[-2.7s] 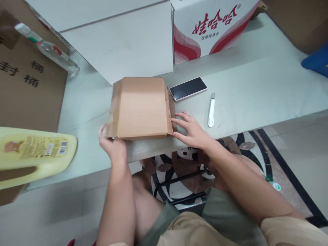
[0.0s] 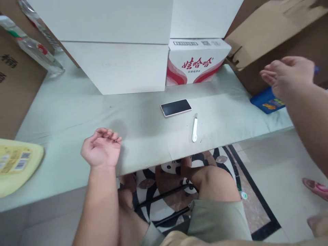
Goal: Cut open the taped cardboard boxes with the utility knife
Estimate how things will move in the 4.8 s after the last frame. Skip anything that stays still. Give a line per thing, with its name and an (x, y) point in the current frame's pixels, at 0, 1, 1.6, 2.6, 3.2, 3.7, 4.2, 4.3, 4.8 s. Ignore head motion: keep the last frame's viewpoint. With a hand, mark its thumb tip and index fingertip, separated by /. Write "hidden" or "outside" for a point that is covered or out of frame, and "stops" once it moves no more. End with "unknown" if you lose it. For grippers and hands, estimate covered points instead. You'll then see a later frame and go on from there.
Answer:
small brown cardboard box with torn seam: hidden outside outside (70, 131) (150, 140) (151, 125) (152, 114) (152, 115) (145, 119)
left hand: (97, 133)/(101, 133) (52, 148)/(61, 133) (38, 157)/(60, 132) (4, 164)/(19, 150) (120, 130)/(109, 117) unknown
right hand: (256, 60)/(256, 68) (51, 168)/(47, 156) (62, 146)/(67, 139) (114, 134)/(113, 132) (193, 143)/(179, 138) (182, 130)/(172, 138) (176, 155)/(167, 132) (171, 154)/(163, 136) (159, 164)/(151, 153)

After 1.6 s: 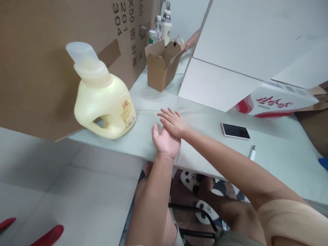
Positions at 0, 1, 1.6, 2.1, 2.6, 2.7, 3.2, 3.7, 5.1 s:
small brown cardboard box with torn seam: (163, 65) (195, 115) (282, 149) (268, 136) (257, 128) (251, 128) (242, 127) (231, 128) (274, 142)
white utility knife: (252, 154) (252, 154) (252, 154) (252, 154) (252, 154) (252, 154) (252, 154) (253, 156) (287, 168)
left hand: (155, 121)/(171, 111) (148, 117)/(150, 112) (221, 128)/(217, 115) unknown
right hand: (159, 120)/(156, 115) (215, 128)/(213, 127) (293, 168)/(268, 157) (257, 151)/(237, 154) (266, 171)/(260, 147) (254, 167)/(248, 149) (231, 170)/(226, 157) (244, 163)/(243, 157) (292, 168)/(273, 165)

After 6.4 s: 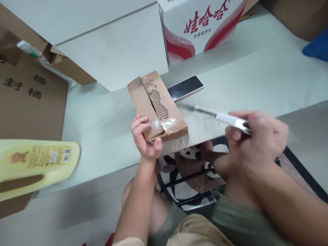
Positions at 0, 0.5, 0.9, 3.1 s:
small brown cardboard box with torn seam: (157, 109) (144, 105) (142, 105) (145, 133)
white utility knife: (223, 118) (217, 104) (213, 101) (213, 101)
left hand: (160, 138)/(151, 125) (119, 132)/(116, 124) (121, 131)/(107, 126) (108, 128)/(116, 131)
right hand: (246, 114)/(228, 115) (202, 115)/(210, 105) (191, 122)/(190, 117) (190, 107)/(189, 118)

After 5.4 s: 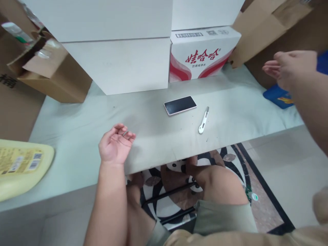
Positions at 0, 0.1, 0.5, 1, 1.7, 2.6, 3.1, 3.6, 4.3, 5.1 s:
small brown cardboard box with two tape strips: (55, 74) (55, 74) (55, 74) (55, 74) (104, 116) (146, 142) (135, 134) (139, 126) (141, 126) (142, 126)
left hand: (115, 126)/(119, 126) (112, 125)/(116, 126) (92, 138)/(98, 136) (65, 143)/(71, 142) (50, 148)/(53, 144) (123, 129)/(126, 126) (89, 133)/(112, 131) (110, 129)/(111, 120) (123, 139)/(123, 125) (123, 138)/(125, 124)

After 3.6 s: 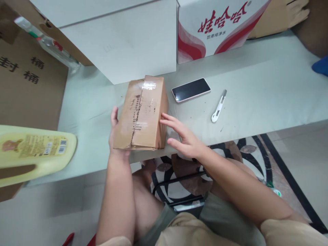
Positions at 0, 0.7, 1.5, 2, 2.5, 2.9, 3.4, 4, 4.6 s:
small brown cardboard box with two tape strips: (142, 114) (144, 114) (145, 114) (145, 114) (151, 122) (159, 131) (166, 132) stops
white utility knife: (219, 107) (219, 107) (219, 107) (219, 107) (221, 114) (206, 97) (172, 120) (176, 117) (167, 128)
smartphone with black screen: (191, 90) (184, 92) (187, 90) (179, 88) (183, 89) stops
left hand: (113, 119)/(115, 109) (125, 128)/(126, 114) stops
right hand: (165, 142)/(156, 123) (189, 102)/(180, 84) (183, 96)/(182, 85) (184, 97)/(179, 77) (215, 122)/(219, 121) (180, 113)/(180, 92) (159, 122)/(156, 113) (155, 116)/(158, 110) (156, 123)/(150, 120)

